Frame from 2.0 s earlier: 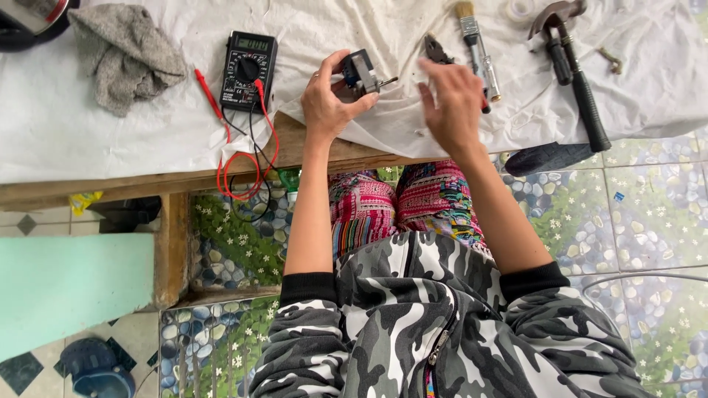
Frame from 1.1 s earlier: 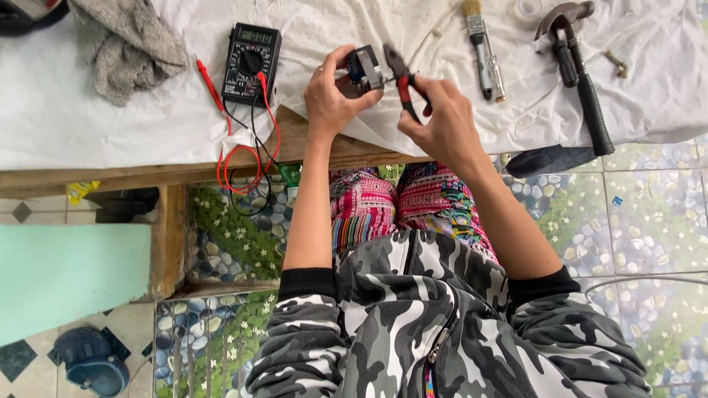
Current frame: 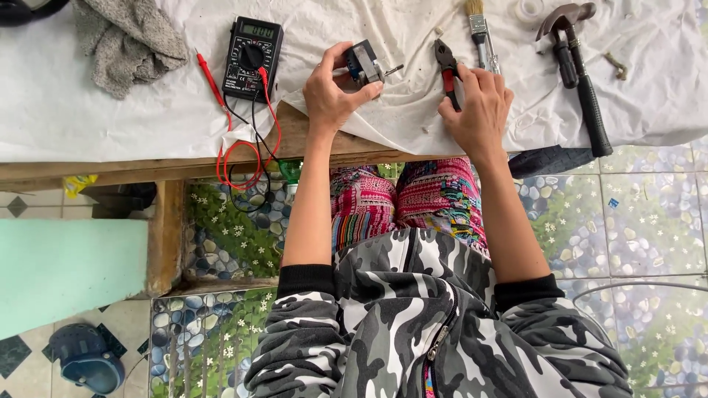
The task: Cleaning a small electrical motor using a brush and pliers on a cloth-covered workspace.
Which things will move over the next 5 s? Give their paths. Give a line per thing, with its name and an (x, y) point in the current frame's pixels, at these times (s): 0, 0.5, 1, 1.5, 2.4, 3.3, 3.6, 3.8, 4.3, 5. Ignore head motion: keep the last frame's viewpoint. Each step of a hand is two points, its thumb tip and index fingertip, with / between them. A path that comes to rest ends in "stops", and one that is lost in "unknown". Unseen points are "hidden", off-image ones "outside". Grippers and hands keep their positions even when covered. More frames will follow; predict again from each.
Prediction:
small electric motor: (363, 64) (372, 66) (370, 69) (370, 66) (383, 77) (398, 83) (398, 85) (399, 85) (407, 83) (402, 57)
red and black pliers: (450, 73) (471, 74) stops
left hand: (378, 85)/(352, 45) (383, 89)/(360, 45) (384, 91)/(361, 45) (385, 90)/(359, 44) (397, 100)/(377, 52) (398, 98)/(389, 54) (398, 102)/(392, 55) (400, 102)/(388, 52) (408, 99)/(393, 47) (410, 90)/(387, 41)
right hand: (445, 96)/(460, 62) (447, 93)/(461, 84) (447, 93)/(461, 77) (478, 84)/(490, 66) (544, 63)/(540, 57) (548, 62)/(543, 55) (547, 65)/(541, 59) stops

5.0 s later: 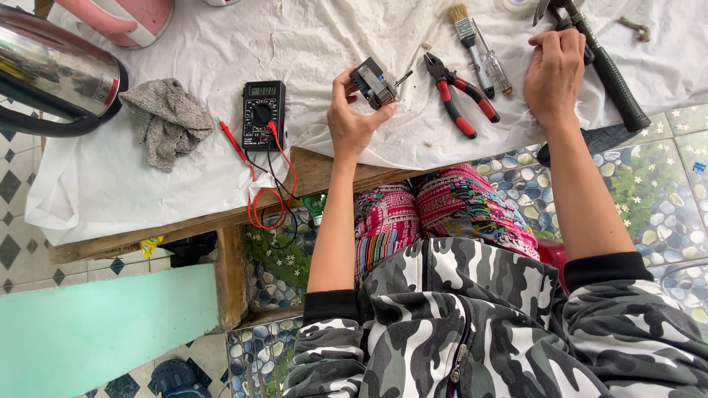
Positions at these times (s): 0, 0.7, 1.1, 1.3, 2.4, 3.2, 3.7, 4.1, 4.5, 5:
small electric motor: (374, 84) (369, 86) (369, 90) (369, 90) (356, 90) stops
red and black pliers: (451, 88) (451, 88) (451, 88) (451, 88) (443, 69) (434, 75) (434, 75) (434, 75) (442, 77) (440, 73)
small paintbrush: (470, 45) (470, 45) (470, 45) (470, 45) (470, 45) (460, 45) (451, 70) (406, 78) (407, 87) (405, 84)
left hand: (394, 109)/(361, 70) (384, 120)/(359, 61) (369, 137)/(335, 73) (343, 164)/(328, 121) (387, 95)/(349, 68) (384, 105)/(347, 66) (382, 105)/(351, 67) stops
right hand: (540, 46)/(533, 41) (536, 43)/(527, 39) (403, 140)/(403, 125) (364, 186)/(364, 164) (438, 95)/(443, 78) (470, 74)/(485, 69) (441, 80)/(452, 79) (415, 109)/(417, 95) (466, 90)/(483, 79) (423, 107)/(438, 89)

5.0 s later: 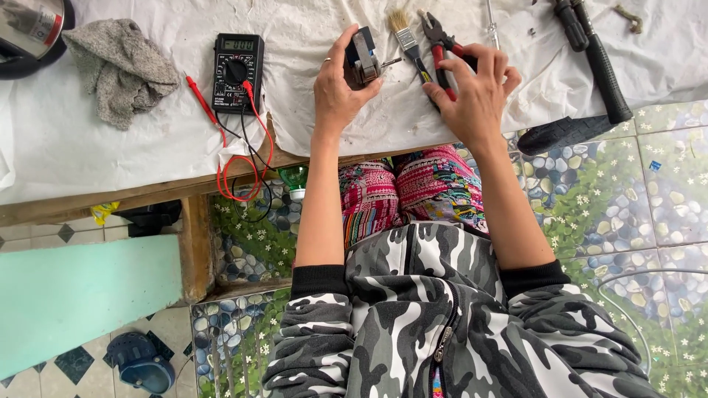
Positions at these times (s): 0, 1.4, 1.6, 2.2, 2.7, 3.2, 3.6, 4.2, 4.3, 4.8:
small electric motor: (364, 56) (385, 60) (384, 60) (360, 48) (356, 50) (370, 37) (364, 39) stops
small paintbrush: (412, 52) (417, 51) (417, 51) (421, 54) (424, 54) (426, 58) (424, 64) (413, 66) (400, 71) (403, 63)
left hand: (382, 79)/(356, 28) (400, 76)/(366, 33) (399, 78)/(366, 33) (385, 65)/(342, 31) (351, 49)/(357, 55) (374, 19)/(358, 56) (359, 5)/(354, 49) (353, 4)/(355, 47) (353, 3)/(356, 48) (355, 10)/(358, 43)
right hand: (427, 79)/(445, 61) (428, 82)/(439, 73) (428, 83)/(438, 74) (428, 85)/(440, 76) (434, 84)/(442, 79) (447, 76)/(450, 78) (453, 73)/(455, 75) (424, 92)/(425, 78) (425, 91)/(424, 80) (422, 84)/(421, 71)

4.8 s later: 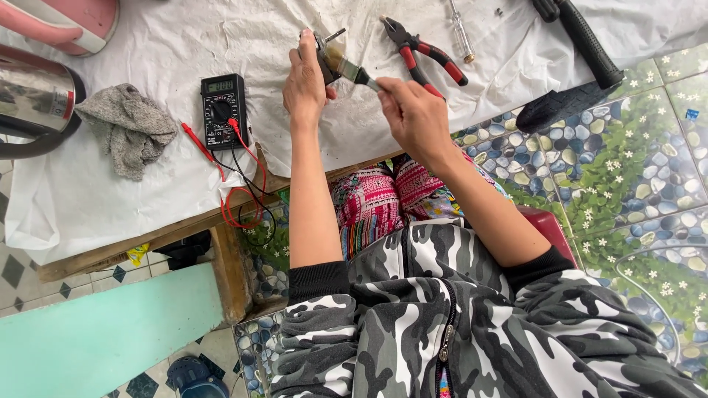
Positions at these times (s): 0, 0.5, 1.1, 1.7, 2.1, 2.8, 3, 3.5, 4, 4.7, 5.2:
small paintbrush: (361, 75) (358, 76) (362, 74) (362, 59) (366, 71) (355, 80) (361, 82) (358, 86) (353, 100) (357, 79) (359, 89)
left hand: (301, 38)/(320, 62) (302, 35)/(320, 61) (304, 40)/(320, 60) (306, 42)/(318, 52) (304, 39)/(319, 57) (301, 41)/(317, 59) (301, 42)/(317, 60) (301, 42)/(317, 62) (304, 45)/(312, 51) (314, 54)/(306, 31) (303, 43)/(314, 56)
right hand: (386, 90)/(382, 78) (382, 83)/(378, 74) (380, 68)/(377, 61) (378, 71)/(377, 60) (381, 78)/(378, 67) (374, 98)/(373, 89) (375, 94)/(373, 83) (374, 95)/(370, 87) (370, 107)/(366, 101) (371, 100)/(368, 89) (378, 96)/(374, 86)

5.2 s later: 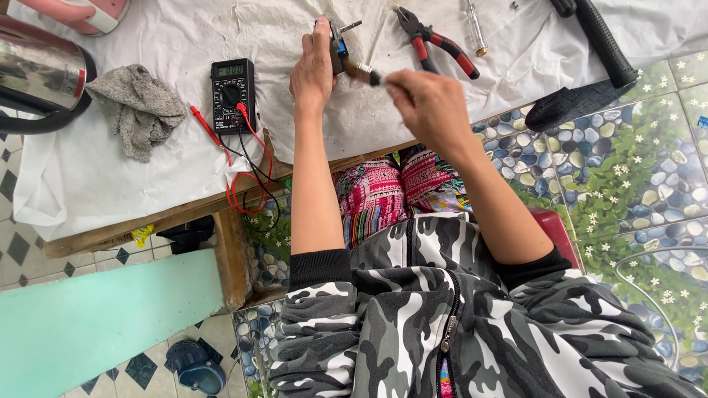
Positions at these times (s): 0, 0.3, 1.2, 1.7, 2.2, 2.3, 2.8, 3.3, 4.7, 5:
small electric motor: (336, 49) (335, 50) (338, 53) (340, 62) (355, 91) (354, 93) (354, 95) stops
small paintbrush: (373, 77) (375, 80) (414, 74) (424, 71) (426, 67) (417, 75) (411, 72) (402, 82) stops
left hand: (318, 30)/(328, 45) (321, 30)/(329, 54) (323, 30)/(335, 48) (341, 51)/(339, 58) (388, 121)/(348, 66) (387, 120)/(349, 69) stops
right hand: (391, 85)/(388, 75) (395, 87)/(396, 72) (414, 71)/(427, 64) (425, 71)/(436, 63) (426, 69)/(441, 63) (412, 77)/(424, 68) (413, 68)/(425, 67) stops

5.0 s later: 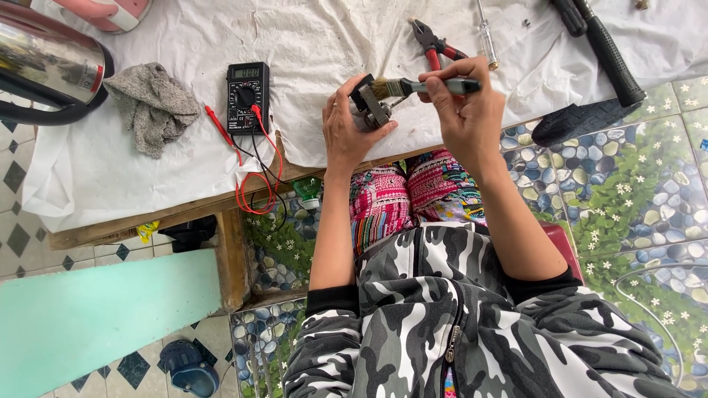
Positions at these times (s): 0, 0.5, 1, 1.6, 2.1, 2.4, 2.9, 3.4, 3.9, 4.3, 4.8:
small electric motor: (370, 104) (366, 107) (371, 96) (391, 83) (393, 84) (392, 85) (387, 88) (368, 95) (361, 65) (365, 60) (372, 72)
small paintbrush: (419, 86) (417, 97) (408, 92) (437, 78) (448, 67) (452, 75) (429, 98) (460, 67) (470, 66) (447, 76) (432, 79)
left hand: (396, 125)/(362, 78) (394, 120)/(355, 81) (387, 114)/(362, 65) (403, 110)/(388, 47) (404, 107)/(390, 49) (404, 107)/(388, 50) (401, 113)/(382, 54) (400, 112)/(354, 62) (389, 83)/(349, 44) (399, 83)/(353, 45) (398, 99)/(371, 63)
right hand: (428, 80)/(444, 73) (431, 95)/(444, 96) (419, 100)/(433, 87) (445, 79)/(461, 73) (461, 71)/(476, 65) (456, 77)/(470, 69) (435, 112)/(443, 99) (463, 69)/(477, 62) (474, 68)/(486, 63) (445, 83)/(457, 74) (433, 88)/(442, 77)

